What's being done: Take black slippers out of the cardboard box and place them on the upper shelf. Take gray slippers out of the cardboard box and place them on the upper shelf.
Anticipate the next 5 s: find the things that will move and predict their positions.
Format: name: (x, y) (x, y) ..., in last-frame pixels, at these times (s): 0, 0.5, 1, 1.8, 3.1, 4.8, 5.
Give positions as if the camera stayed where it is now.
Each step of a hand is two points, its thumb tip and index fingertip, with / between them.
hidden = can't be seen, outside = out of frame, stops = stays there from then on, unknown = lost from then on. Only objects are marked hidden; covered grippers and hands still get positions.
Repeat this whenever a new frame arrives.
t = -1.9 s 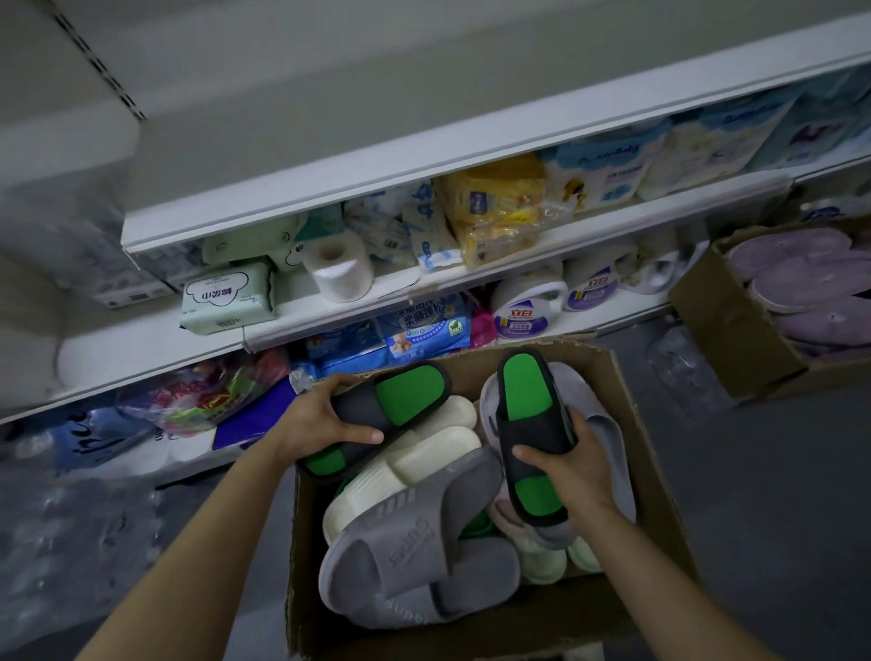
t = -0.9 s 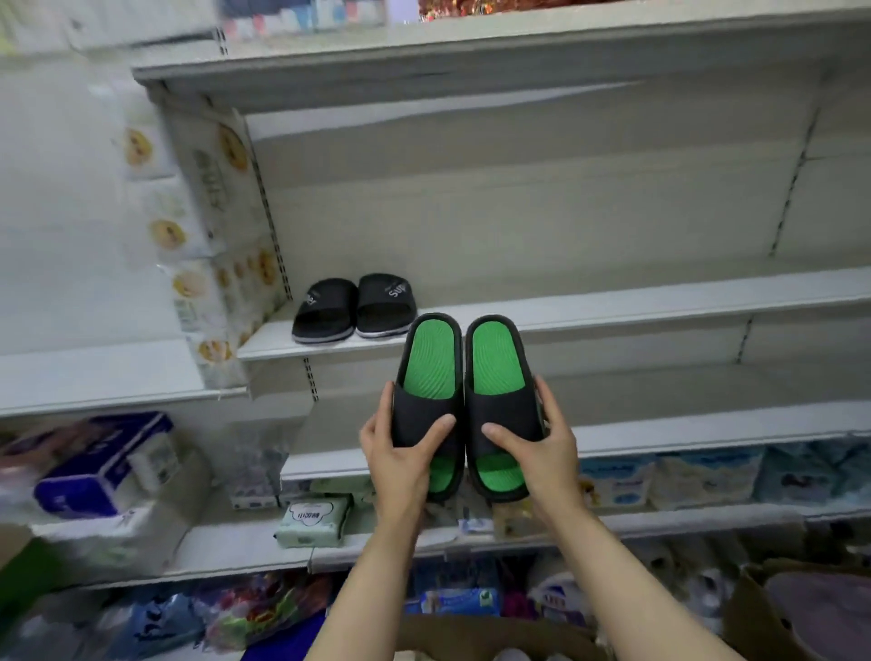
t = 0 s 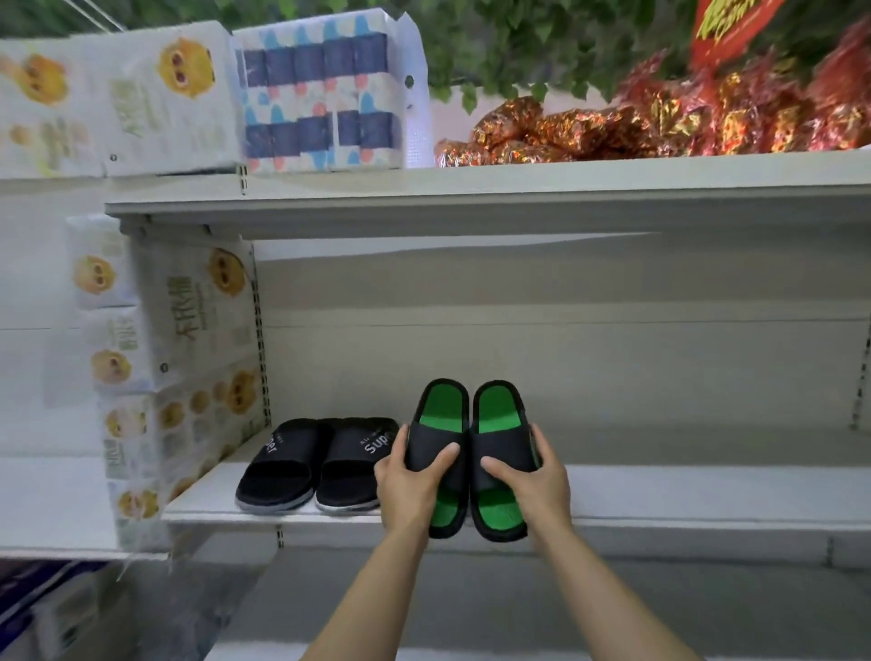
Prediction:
black slipper with green insole: (502, 457) (491, 466) (481, 455) (479, 460) (488, 464) stops
left hand: (459, 441)/(410, 418) (455, 450)/(407, 435) (450, 455)/(407, 428) (452, 452)/(411, 422) outside outside outside
right hand: (480, 464)/(519, 423) (475, 449)/(508, 434) (462, 464)/(485, 421) (467, 459)/(499, 421) outside outside outside

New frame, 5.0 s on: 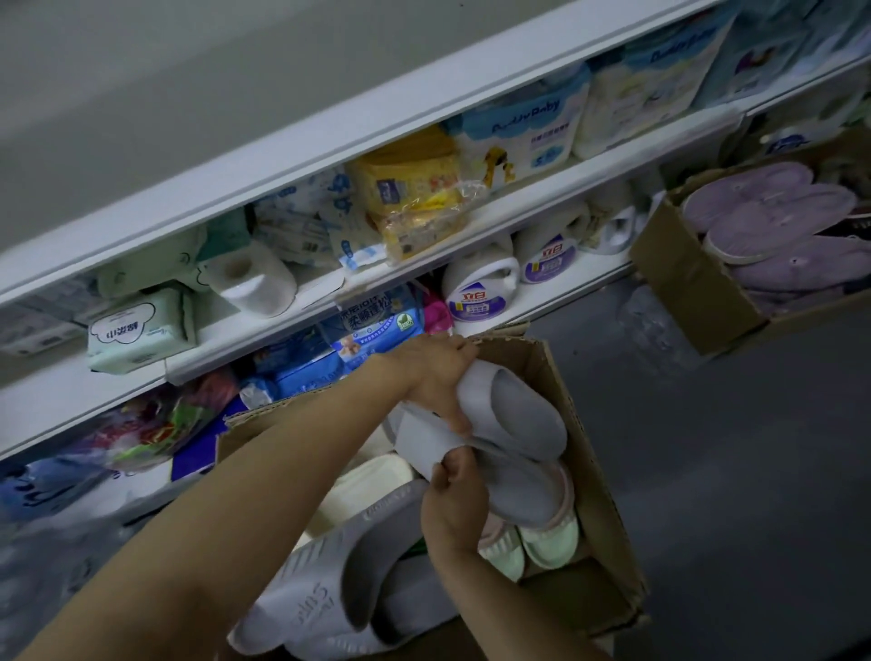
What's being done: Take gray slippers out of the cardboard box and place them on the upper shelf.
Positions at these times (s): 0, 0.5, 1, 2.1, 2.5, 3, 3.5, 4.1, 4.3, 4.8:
plain light gray slipper: (504, 406) (369, 427) (385, 453) (665, 145) hidden hidden outside outside outside outside
plain light gray slipper: (470, 463) (454, 433) (462, 430) hidden hidden hidden outside outside outside outside
left hand: (468, 430)/(473, 359) (392, 464)/(334, 422) (397, 453)/(347, 427) (800, 177)/(464, 97) unknown
right hand: (442, 460)/(439, 465) (476, 433)/(442, 427) (456, 450)/(492, 429) unknown

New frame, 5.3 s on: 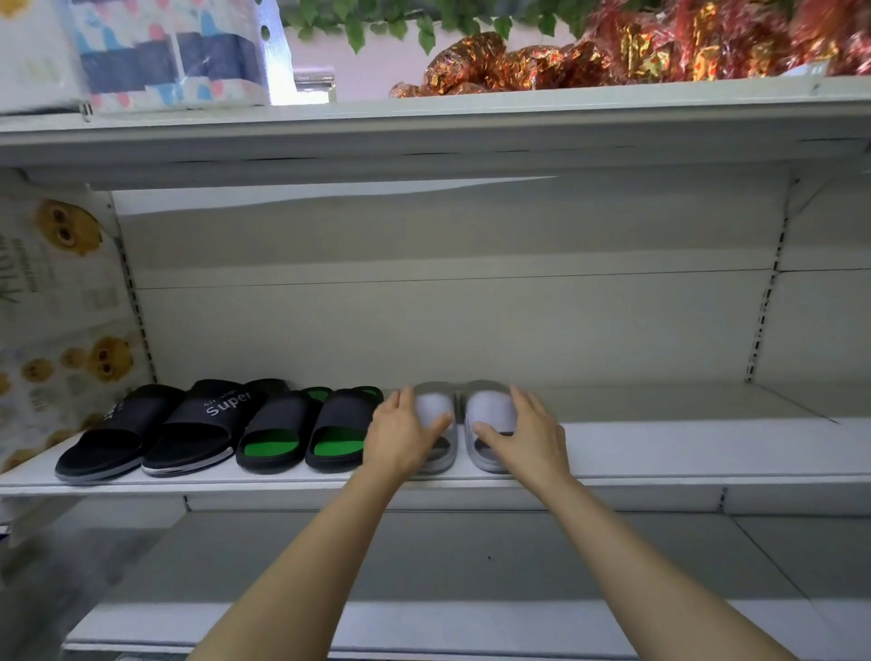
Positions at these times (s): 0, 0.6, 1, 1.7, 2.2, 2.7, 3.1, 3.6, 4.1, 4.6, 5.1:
left hand: (448, 410)/(406, 384) (356, 449)/(334, 350) outside/(137, 557) outside outside outside outside outside outside outside outside
right hand: (477, 422)/(516, 384) (450, 442)/(489, 361) outside/(407, 540) outside outside outside outside outside outside outside outside

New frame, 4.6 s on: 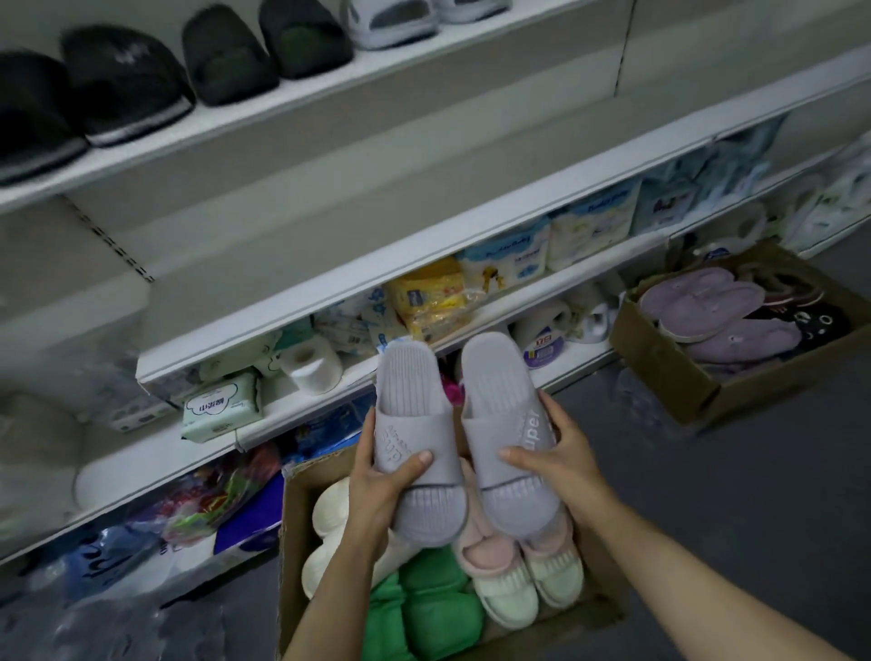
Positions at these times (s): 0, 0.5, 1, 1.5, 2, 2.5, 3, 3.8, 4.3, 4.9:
gray slipper with Super lettering: (418, 442) (579, 214) (639, 32) outside outside outside outside outside outside outside
gray slipper with Super lettering: (508, 433) (693, 199) (771, 12) outside outside outside outside outside outside outside
left hand: (435, 456)/(380, 406) (591, 231)/(497, 181) (658, 51)/(557, 9) outside outside outside outside outside outside outside
right hand: (499, 456)/(523, 393) (685, 219)/(713, 145) (759, 38)/outside outside outside outside outside outside outside outside

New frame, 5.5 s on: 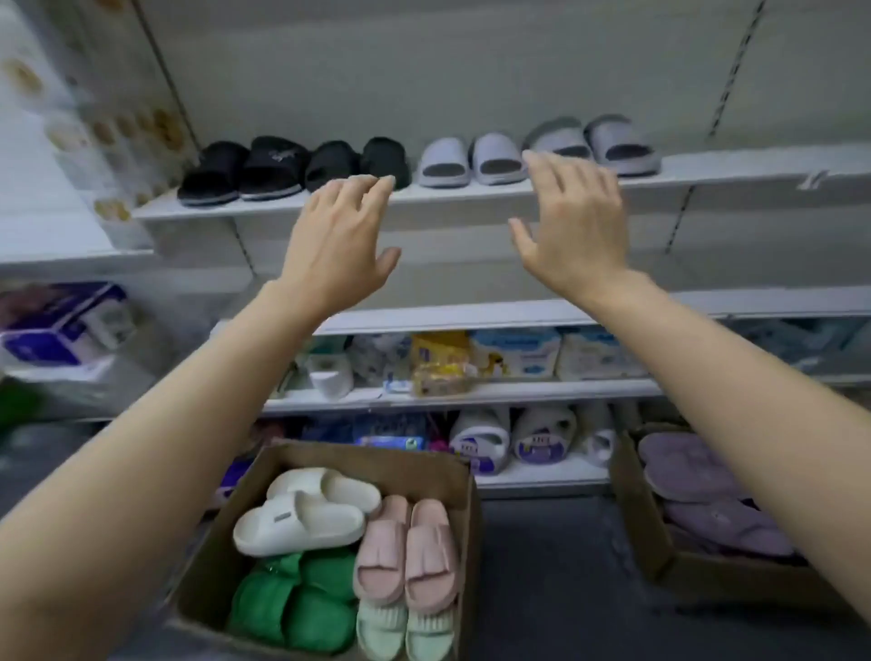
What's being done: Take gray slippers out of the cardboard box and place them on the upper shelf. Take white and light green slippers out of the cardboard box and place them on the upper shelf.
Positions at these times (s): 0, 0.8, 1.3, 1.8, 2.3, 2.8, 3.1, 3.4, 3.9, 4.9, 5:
white slipper with black label: (324, 488) (324, 488) (324, 488) (302, 498) (294, 494) (382, 421) (497, 365) (611, 316) (713, 201) (731, 120) (729, 125)
white slipper with black label: (299, 525) (299, 525) (299, 525) (289, 543) (324, 535) (442, 459) (584, 383) (712, 326) (815, 202) (788, 119) (773, 131)
left hand: (394, 250)/(383, 182) (283, 469)/(296, 436) (309, 491)/(317, 467) (309, 494)/(308, 477) (302, 494)/(309, 470) (375, 433)/(369, 398) (490, 379)/(475, 336) (610, 334)/(575, 284) (720, 216)/(674, 174) (742, 121)/(697, 101) (741, 118)/(701, 104)
right hand: (515, 221)/(534, 158) (372, 500)/(383, 468) (272, 522)/(328, 529) (260, 534)/(330, 532) (292, 544)/(359, 513) (421, 476)/(466, 444) (572, 407)/(622, 368) (713, 352)/(763, 305) (818, 224)/(866, 174) (800, 124)/(804, 99) (781, 130)/(785, 111)

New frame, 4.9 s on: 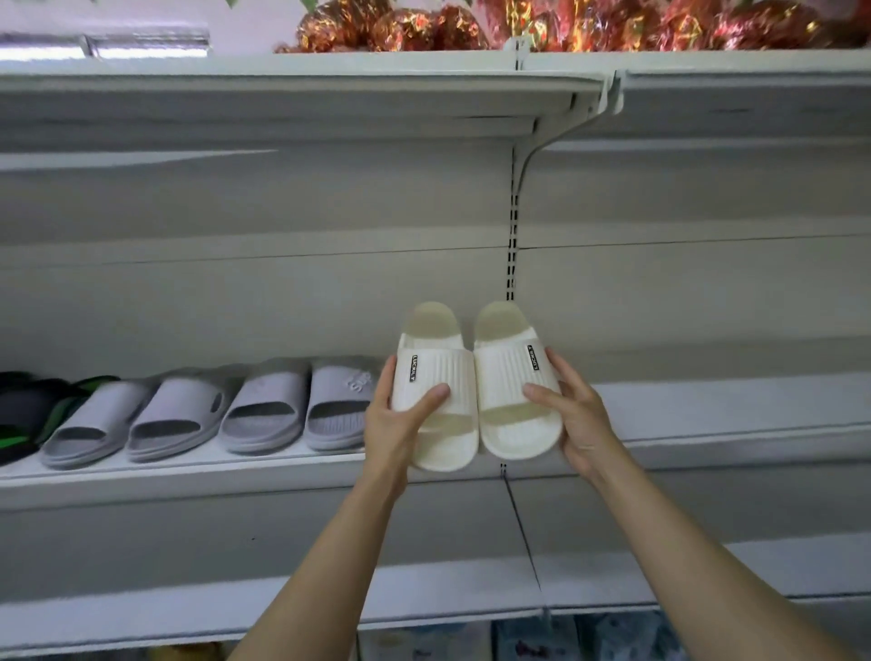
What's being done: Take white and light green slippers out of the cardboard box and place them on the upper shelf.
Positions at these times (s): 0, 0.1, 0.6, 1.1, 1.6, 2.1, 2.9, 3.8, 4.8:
white slipper with black label: (435, 387) (440, 389) (451, 400) (440, 394) (440, 394) (424, 394) (424, 394) hidden hidden
white slipper with black label: (516, 380) (515, 386) (514, 397) (501, 391) (497, 391) (498, 399) (498, 399) hidden hidden
left hand: (445, 389)/(405, 355) (451, 382)/(416, 356) (468, 379)/(434, 376) (457, 375)/(408, 363) (459, 379)/(410, 365) (418, 361)/(389, 308) (152, 481)/(139, 385) outside outside
right hand: (522, 393)/(540, 353) (517, 389)/(533, 358) (502, 385)/(522, 364) (477, 389)/(513, 350) (475, 387)/(510, 347) (460, 349)/(489, 305) (295, 463)/(332, 385) outside outside

